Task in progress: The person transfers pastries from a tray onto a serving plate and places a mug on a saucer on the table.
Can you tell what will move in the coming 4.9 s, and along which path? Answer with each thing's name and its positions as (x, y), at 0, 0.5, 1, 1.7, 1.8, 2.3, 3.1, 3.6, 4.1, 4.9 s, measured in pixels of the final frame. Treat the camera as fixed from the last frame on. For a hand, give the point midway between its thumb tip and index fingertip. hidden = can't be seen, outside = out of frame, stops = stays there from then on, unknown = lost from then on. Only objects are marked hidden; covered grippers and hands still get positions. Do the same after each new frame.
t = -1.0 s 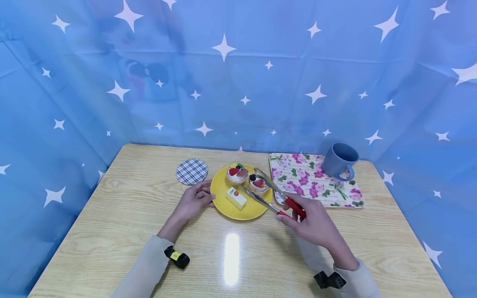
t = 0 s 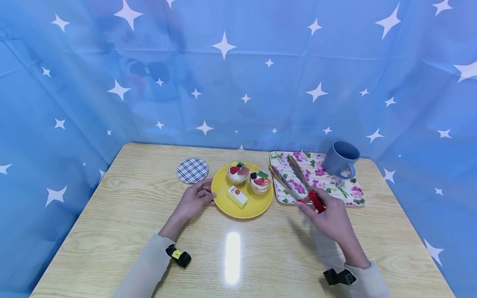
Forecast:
metal tongs with red handles: (303, 196) (315, 199) (323, 203) (333, 210) (333, 211) (331, 217) (327, 220) stops
left hand: (221, 187) (220, 187) (221, 187) (220, 187) (220, 187) (220, 187) (221, 187) (216, 185) (205, 179) (192, 172)
right hand: (309, 196) (318, 196) (328, 199) (337, 209) (337, 211) (335, 217) (336, 217) (337, 211) (340, 203) (351, 191)

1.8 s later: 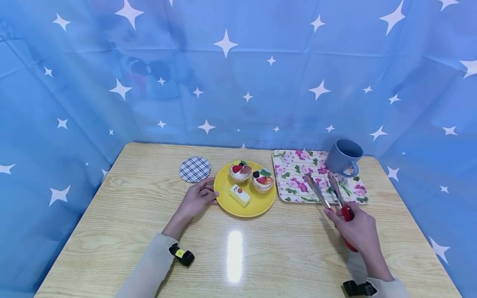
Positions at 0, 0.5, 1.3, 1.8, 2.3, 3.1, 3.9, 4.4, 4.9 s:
metal tongs with red handles: (336, 209) (334, 215) (331, 219) stops
left hand: (223, 186) (223, 186) (223, 186) (219, 184) (207, 178) (194, 171) stops
right hand: (340, 209) (338, 215) (339, 216) (340, 210) (344, 201) (354, 189) (365, 174) (357, 171) (357, 169)

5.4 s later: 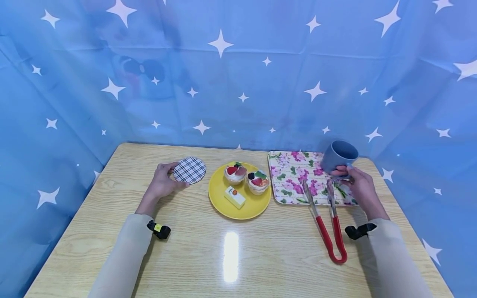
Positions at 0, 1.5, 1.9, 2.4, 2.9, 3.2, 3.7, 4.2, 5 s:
blue mug: (339, 158) (345, 156) (344, 156) (338, 155) (330, 154) (323, 153) (312, 151) (302, 148) (283, 144)
right hand: (349, 168) (356, 166) (355, 167) (348, 167) (341, 166) (335, 165) (325, 164) (315, 162) (296, 158)

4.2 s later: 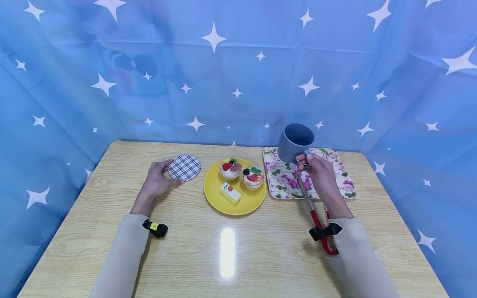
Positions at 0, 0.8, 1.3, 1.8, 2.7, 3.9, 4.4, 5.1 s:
blue mug: (296, 143) (278, 140) (267, 138) (252, 138) (229, 138) (199, 144) (189, 147) (183, 152)
right hand: (309, 157) (291, 153) (280, 151) (266, 152) (241, 151) (210, 156) (199, 159) (192, 164)

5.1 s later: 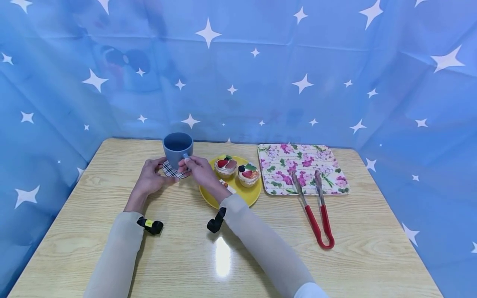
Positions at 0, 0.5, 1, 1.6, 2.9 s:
left hand: (177, 168) (176, 168) (177, 168) (176, 167) (166, 160)
right hand: (187, 161) (186, 166) (191, 166) (204, 166) (272, 157)

